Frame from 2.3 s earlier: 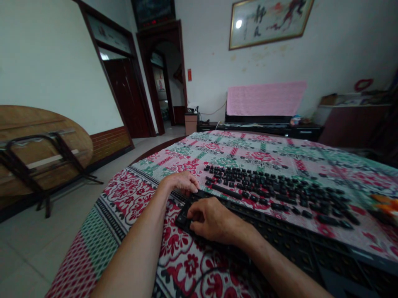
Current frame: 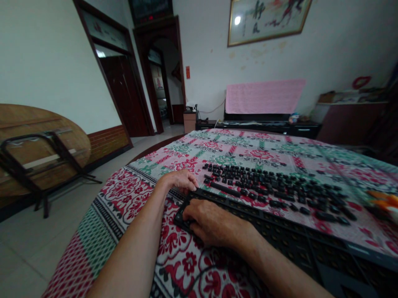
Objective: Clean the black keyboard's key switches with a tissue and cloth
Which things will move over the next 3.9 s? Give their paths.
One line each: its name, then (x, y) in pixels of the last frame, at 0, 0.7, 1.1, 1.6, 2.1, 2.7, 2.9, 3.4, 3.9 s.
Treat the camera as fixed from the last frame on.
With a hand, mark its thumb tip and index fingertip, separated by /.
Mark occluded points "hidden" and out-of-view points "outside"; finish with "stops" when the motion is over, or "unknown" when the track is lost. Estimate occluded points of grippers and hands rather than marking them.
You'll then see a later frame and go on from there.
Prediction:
small black keycap: (207, 182) (207, 182) (207, 182) (207, 182) (207, 182) (207, 182) (207, 182) (208, 182) (223, 187)
left hand: (194, 190)/(197, 189) (194, 190)/(197, 189) (194, 190)/(197, 189) (194, 190)/(197, 189) (204, 181)/(204, 180) (200, 180)/(202, 181) (203, 180)/(203, 180) (206, 183)/(207, 180) (206, 183)/(204, 183)
right hand: (195, 224)/(187, 223) (193, 223)/(192, 229) (193, 221)/(194, 228) (199, 218)/(195, 225) (236, 191)/(229, 193) (239, 187)/(232, 187) (244, 184)/(237, 184) (238, 187)/(231, 187) (229, 188)/(223, 187)

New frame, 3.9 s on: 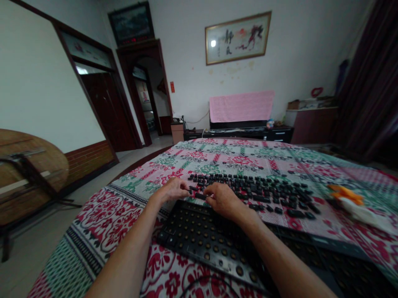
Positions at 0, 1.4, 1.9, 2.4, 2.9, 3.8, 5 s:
left hand: (190, 195)/(188, 195) (184, 201)/(188, 200) (184, 202)/(188, 200) (183, 201)/(187, 199) (180, 201)/(182, 201) stops
right hand: (210, 198)/(206, 197) (191, 239)/(185, 243) (185, 243)/(186, 247) (184, 247)/(185, 248) (185, 244)/(188, 250) (187, 241)/(188, 249) (183, 230)/(173, 227)

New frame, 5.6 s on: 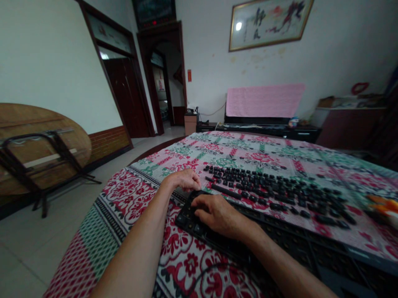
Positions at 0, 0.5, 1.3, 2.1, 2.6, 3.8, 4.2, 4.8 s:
right hand: (201, 213)/(192, 211) (203, 210)/(191, 208) (204, 214)/(191, 208) (203, 214)/(193, 207) (202, 214)/(188, 208) (199, 225)/(189, 220) (198, 225)/(187, 222) (198, 224)/(185, 225)

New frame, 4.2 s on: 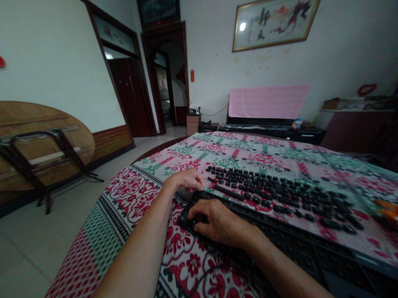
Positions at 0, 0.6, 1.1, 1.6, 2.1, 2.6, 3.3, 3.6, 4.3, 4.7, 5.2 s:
right hand: (201, 226)/(190, 222) (201, 224)/(188, 225) (201, 227)/(189, 223) (198, 228)/(190, 224) (198, 226)/(193, 231) (198, 226)/(191, 228) (199, 227)/(192, 232) (200, 227)/(194, 235) (199, 225)/(194, 232) (207, 213)/(199, 217) (236, 191)/(231, 192)

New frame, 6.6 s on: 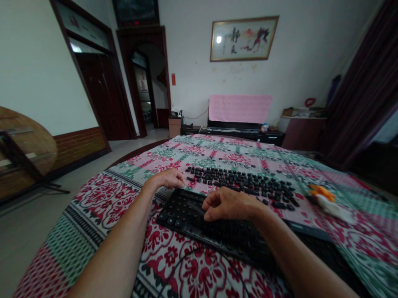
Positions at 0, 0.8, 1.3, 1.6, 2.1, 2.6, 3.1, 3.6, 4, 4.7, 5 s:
long black spacebar keycap: (199, 214) (200, 231) (203, 228) (200, 230) (197, 235) (200, 235) (202, 236) (201, 236) stops
left hand: (183, 187)/(184, 188) (189, 181)/(189, 183) (189, 204)/(192, 202) (190, 216)/(192, 214) (190, 223)/(190, 222) (191, 223)/(190, 222) (193, 227)/(194, 224) (190, 227)/(191, 224) stops
right hand: (209, 219)/(206, 213) (214, 238)/(207, 227) (215, 236)/(207, 224) (213, 240)/(206, 227) (211, 241)/(205, 228) (218, 240)/(208, 231) (219, 236)/(211, 230) (216, 237)/(210, 230) (215, 238)/(210, 232) (214, 240)/(208, 234) (213, 240)/(209, 238)

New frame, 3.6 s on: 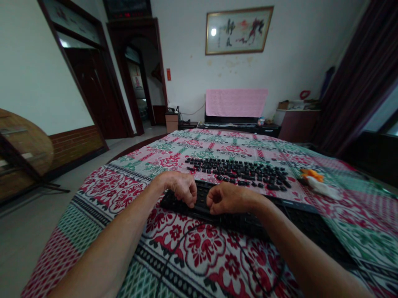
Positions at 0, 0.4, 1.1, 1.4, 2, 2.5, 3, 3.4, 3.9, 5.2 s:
left hand: (192, 207)/(193, 206) (191, 209)/(191, 206) (191, 210)/(191, 207) (192, 209)/(192, 207) (192, 209)/(192, 208) (193, 208)/(192, 208) (192, 211)/(191, 208) (192, 209)/(191, 208) (189, 192)/(190, 194) (185, 181)/(185, 182)
right hand: (216, 213)/(211, 209) (215, 215)/(210, 210) (214, 216)/(209, 212) (213, 216)/(209, 216) (213, 216)/(210, 218) (213, 216)/(210, 216) (213, 215)/(210, 218) (214, 215)/(209, 217) (212, 217)/(204, 210) (211, 213)/(205, 212)

